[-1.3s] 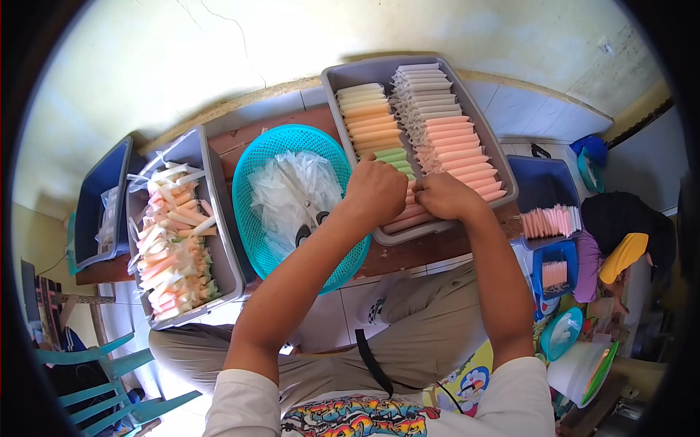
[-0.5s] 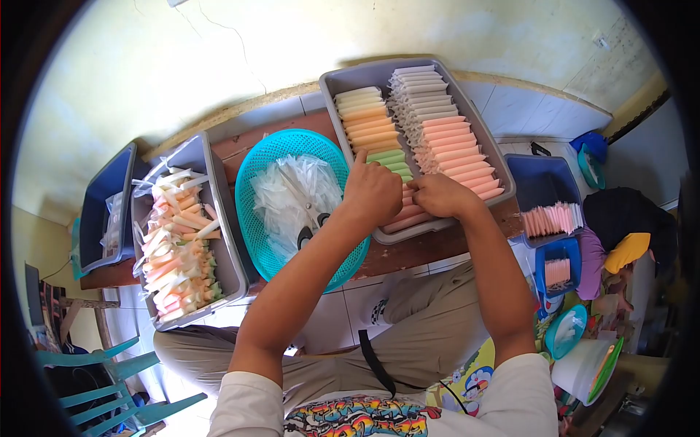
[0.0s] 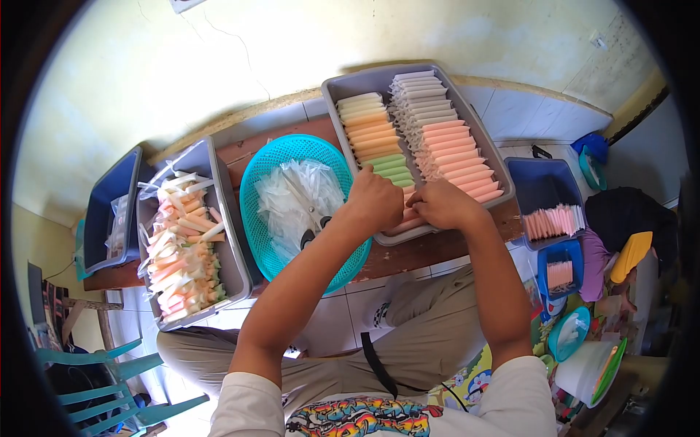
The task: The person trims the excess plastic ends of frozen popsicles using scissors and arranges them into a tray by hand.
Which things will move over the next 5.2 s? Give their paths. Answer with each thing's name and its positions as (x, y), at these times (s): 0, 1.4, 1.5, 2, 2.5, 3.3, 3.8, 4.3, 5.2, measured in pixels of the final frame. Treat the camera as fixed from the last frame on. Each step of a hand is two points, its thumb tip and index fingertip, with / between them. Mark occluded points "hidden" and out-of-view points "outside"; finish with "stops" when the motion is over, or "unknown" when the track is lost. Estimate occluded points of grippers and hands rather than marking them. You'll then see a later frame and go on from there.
pink popsicle: (408, 203) (392, 204) (392, 204) hidden hidden hidden hidden hidden hidden
left hand: (387, 208)/(381, 213) (366, 177)/(374, 164) (353, 175)/(357, 162) (240, 204)/(235, 191) (157, 218)/(154, 210) (155, 214)/(158, 209) (150, 211)/(153, 210) (152, 212)/(154, 208) (154, 220)/(155, 202)
right hand: (414, 207)/(410, 202) (393, 165)/(390, 143) (376, 166)/(371, 139) (261, 214)/(252, 181) (170, 223)/(164, 204) (165, 203)/(165, 201) (158, 203)/(156, 197) (168, 205)/(167, 200) (160, 197)/(165, 192)

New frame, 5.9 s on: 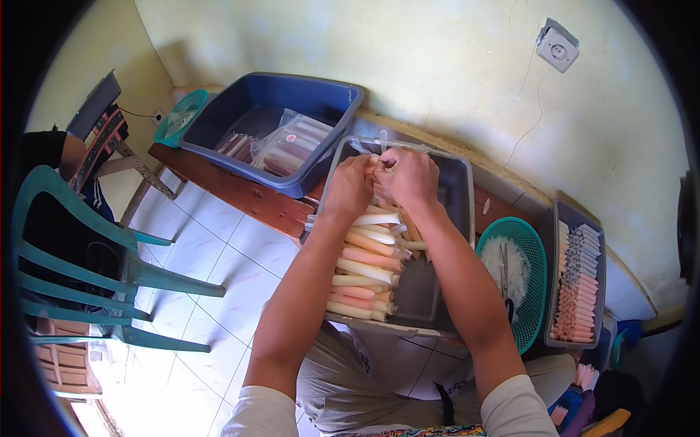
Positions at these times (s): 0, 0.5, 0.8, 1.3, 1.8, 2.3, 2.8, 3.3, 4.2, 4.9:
black-handled scissors: (504, 284) (504, 284) (504, 284) (504, 284) (504, 284) (504, 284) (501, 285) (509, 289) (524, 288) (524, 287)
pink popsicle: (374, 163) (416, 177) (464, 222) (504, 262) (524, 260) (516, 250) (516, 251) (512, 246) (516, 252) (516, 255)
left hand: (368, 170)/(369, 157) (415, 179)/(415, 171) (461, 228)/(463, 218) (499, 266)/(512, 261) (516, 265)/(532, 259) (507, 253)/(520, 244) (506, 255)/(519, 247) (503, 250)/(515, 241) (503, 257)/(520, 246) (502, 260)/(521, 249)
right hand: (377, 162)/(384, 161) (439, 179)/(441, 175) (483, 228)/(488, 222) (529, 273)/(528, 264) (550, 270)/(548, 258) (511, 303)/(521, 274) (490, 316)/(510, 286) (502, 321)/(517, 283) (513, 321)/(529, 272) (513, 318)/(529, 271)

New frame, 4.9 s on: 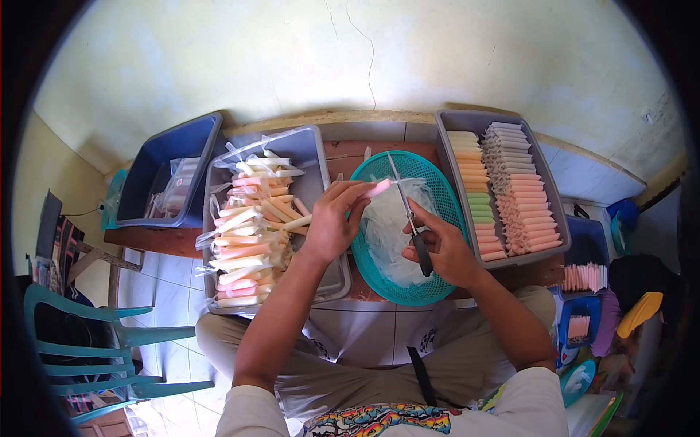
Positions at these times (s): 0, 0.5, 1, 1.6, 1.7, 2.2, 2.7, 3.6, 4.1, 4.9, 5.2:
black-handled scissors: (411, 219) (412, 219) (410, 220) (411, 222) (411, 222) (411, 226) (410, 225) (405, 234) (415, 244) stops
pink popsicle: (373, 190) (376, 193) (375, 193) (376, 194) (376, 194) (374, 195) (374, 195) (386, 198) (462, 190) (498, 218) (484, 225)
left hand: (362, 202)/(373, 182) (367, 206)/(376, 187) (366, 202)/(375, 186) (365, 203)/(376, 187) (366, 204)/(376, 187) (365, 204)/(377, 189) (364, 204)/(377, 188) (373, 209)/(384, 186) (458, 204)/(460, 175) (487, 210)/(495, 201) (476, 220)/(477, 221)
right hand: (400, 257)/(408, 199) (400, 257)/(407, 199) (400, 258)/(406, 201) (400, 259)/(407, 203) (400, 259)/(407, 204) (397, 259)/(408, 206) (402, 263)/(410, 215) (409, 259)/(413, 219) (455, 220)/(459, 186) (507, 221)/(505, 216) (497, 235)/(491, 232)

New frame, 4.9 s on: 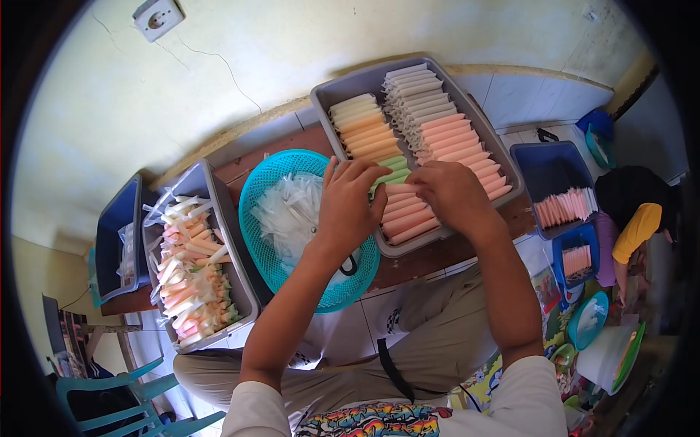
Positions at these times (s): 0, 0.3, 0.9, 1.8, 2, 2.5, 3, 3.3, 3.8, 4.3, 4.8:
pink popsicle: (400, 188) (397, 197) (403, 197) (407, 199) (407, 201) (387, 208) hidden hidden hidden hidden hidden
left hand: (380, 185)/(386, 170) (381, 196)/(385, 196) (387, 221)/(382, 226) (396, 219)/(386, 223) (408, 219)/(396, 210) (342, 215)/(346, 203) (248, 244)/(247, 232) (205, 252)/(203, 242) (155, 239)/(155, 228) (163, 244)/(165, 231) (161, 242)/(162, 230)
right hand: (417, 187)/(415, 181) (418, 203)/(411, 201) (419, 208)/(411, 210) (409, 196)/(407, 187) (407, 194)/(405, 183) (383, 182)/(379, 165) (269, 233)/(258, 214) (214, 246)/(203, 233) (175, 223)/(167, 219) (175, 231)/(173, 225) (174, 231)/(170, 226)

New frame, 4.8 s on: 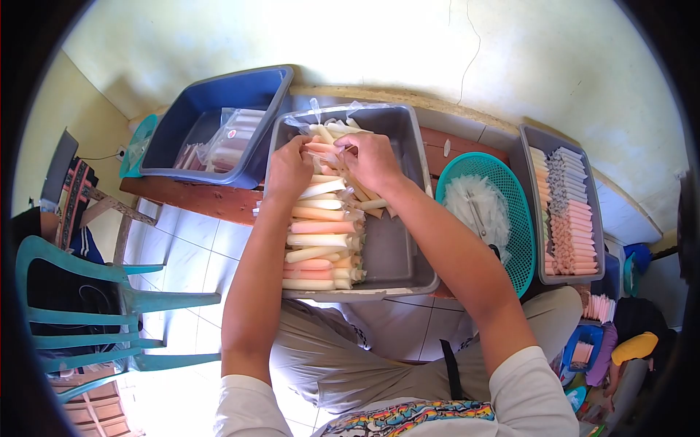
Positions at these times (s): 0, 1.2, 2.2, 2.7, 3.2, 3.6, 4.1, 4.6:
pink popsicle: (322, 147) (382, 148) (517, 197) (516, 216) (508, 213) (499, 213) (483, 204) (478, 201)
left hand: (303, 152)/(309, 140) (372, 150)/(366, 140) (513, 219)/(512, 202) (501, 230)/(510, 211) (496, 228)/(504, 207) (484, 225)/(493, 205) (471, 218)/(479, 198) (470, 214)/(472, 194)
right hand: (340, 151)/(337, 142) (394, 178)/(393, 160) (523, 225)/(524, 214) (532, 208)/(523, 197) (523, 207)/(514, 198) (536, 198)/(526, 196) (521, 208)/(511, 195) (473, 269)/(487, 230)

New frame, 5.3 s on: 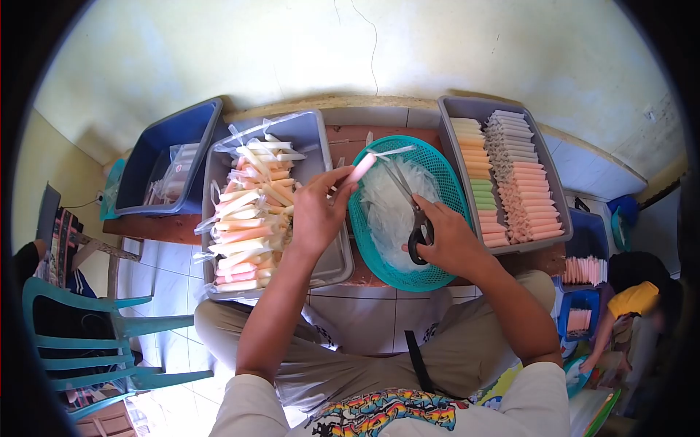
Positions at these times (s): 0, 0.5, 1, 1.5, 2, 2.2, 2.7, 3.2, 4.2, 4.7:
pink popsicle: (358, 172) (365, 175) (370, 177) (370, 178) (369, 183) (369, 184) (370, 185) (370, 185) stops
left hand: (354, 187)/(350, 169) (359, 188)/(357, 171) (365, 192)/(362, 172) (357, 193)/(363, 175) (356, 193)/(367, 179) (354, 194)/(364, 181) (357, 195)/(372, 181) stops
right hand: (410, 248)/(419, 196) (398, 257)/(404, 192) (396, 249)/(409, 187) (396, 249)/(409, 190) (398, 254)/(405, 206) (398, 254)/(405, 205) (400, 245)/(407, 197) (402, 247)/(404, 198) stops

